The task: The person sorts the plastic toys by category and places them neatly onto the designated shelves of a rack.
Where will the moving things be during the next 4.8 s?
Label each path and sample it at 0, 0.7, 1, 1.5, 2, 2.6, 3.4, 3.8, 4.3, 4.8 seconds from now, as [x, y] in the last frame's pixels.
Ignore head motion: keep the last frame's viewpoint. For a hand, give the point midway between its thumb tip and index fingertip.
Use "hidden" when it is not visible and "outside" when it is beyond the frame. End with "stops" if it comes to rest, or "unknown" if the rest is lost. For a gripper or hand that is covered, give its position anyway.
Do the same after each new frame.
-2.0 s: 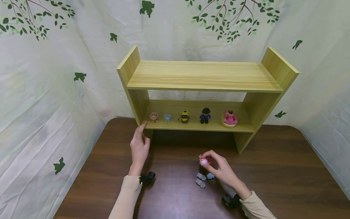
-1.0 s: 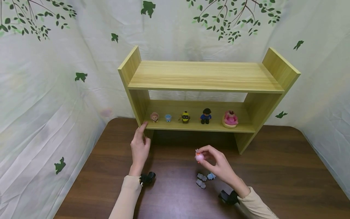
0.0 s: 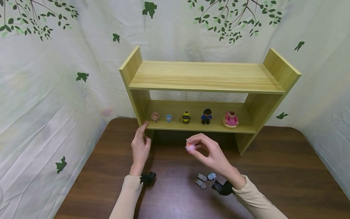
pink duck toy: [190, 147] [186, 139] [184, 134] [180, 129] [175, 121] [171, 112] [164, 95] [159, 84] [155, 77] [149, 73]
right hand: [184, 148] [179, 140] [178, 136] [173, 131] [169, 123] [164, 112] [157, 97] [152, 85] [147, 76] [141, 71]

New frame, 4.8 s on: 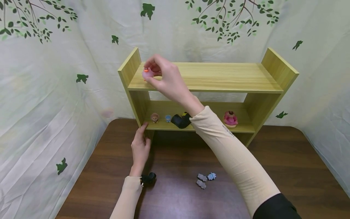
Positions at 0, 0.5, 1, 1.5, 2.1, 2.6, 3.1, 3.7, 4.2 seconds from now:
right hand: [140, 72] [141, 72] [142, 74] [142, 74] [156, 78] [171, 87] [181, 100] [186, 121] [195, 133]

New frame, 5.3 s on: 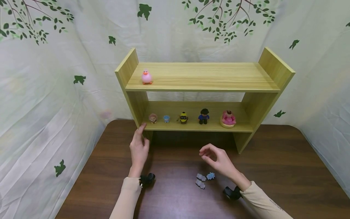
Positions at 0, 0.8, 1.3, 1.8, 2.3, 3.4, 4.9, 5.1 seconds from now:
light blue figurine with hat: [211, 176] [211, 176] [210, 176] [208, 174] [207, 171] [203, 164] [196, 140] [195, 135]
right hand: [196, 155] [203, 170] [204, 177] [203, 175] [199, 171] [196, 163] [190, 140] [189, 137]

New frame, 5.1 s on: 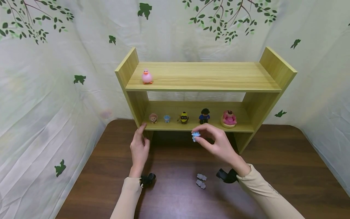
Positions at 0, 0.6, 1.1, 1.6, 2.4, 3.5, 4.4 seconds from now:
light blue figurine with hat: [196, 136] [192, 125] [188, 117] [187, 109] [185, 97] [180, 78] [175, 73]
right hand: [190, 137] [185, 125] [182, 118] [181, 109] [179, 97] [173, 77] [167, 71]

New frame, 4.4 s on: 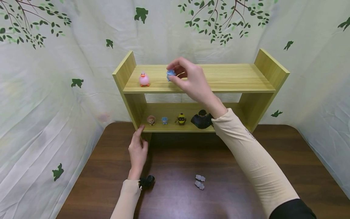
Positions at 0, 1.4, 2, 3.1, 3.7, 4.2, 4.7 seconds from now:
right hand: [163, 73] [163, 77] [169, 73] [191, 99] [192, 114] [193, 129] [190, 147]

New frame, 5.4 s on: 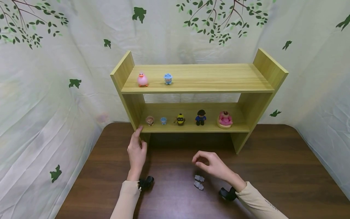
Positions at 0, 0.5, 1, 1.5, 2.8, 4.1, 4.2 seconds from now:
small gray animal figurine: [200, 178] [200, 178] [199, 178] [198, 178] [196, 164] [197, 155] [197, 154]
right hand: [190, 163] [192, 171] [193, 178] [192, 179] [190, 164] [191, 154] [191, 153]

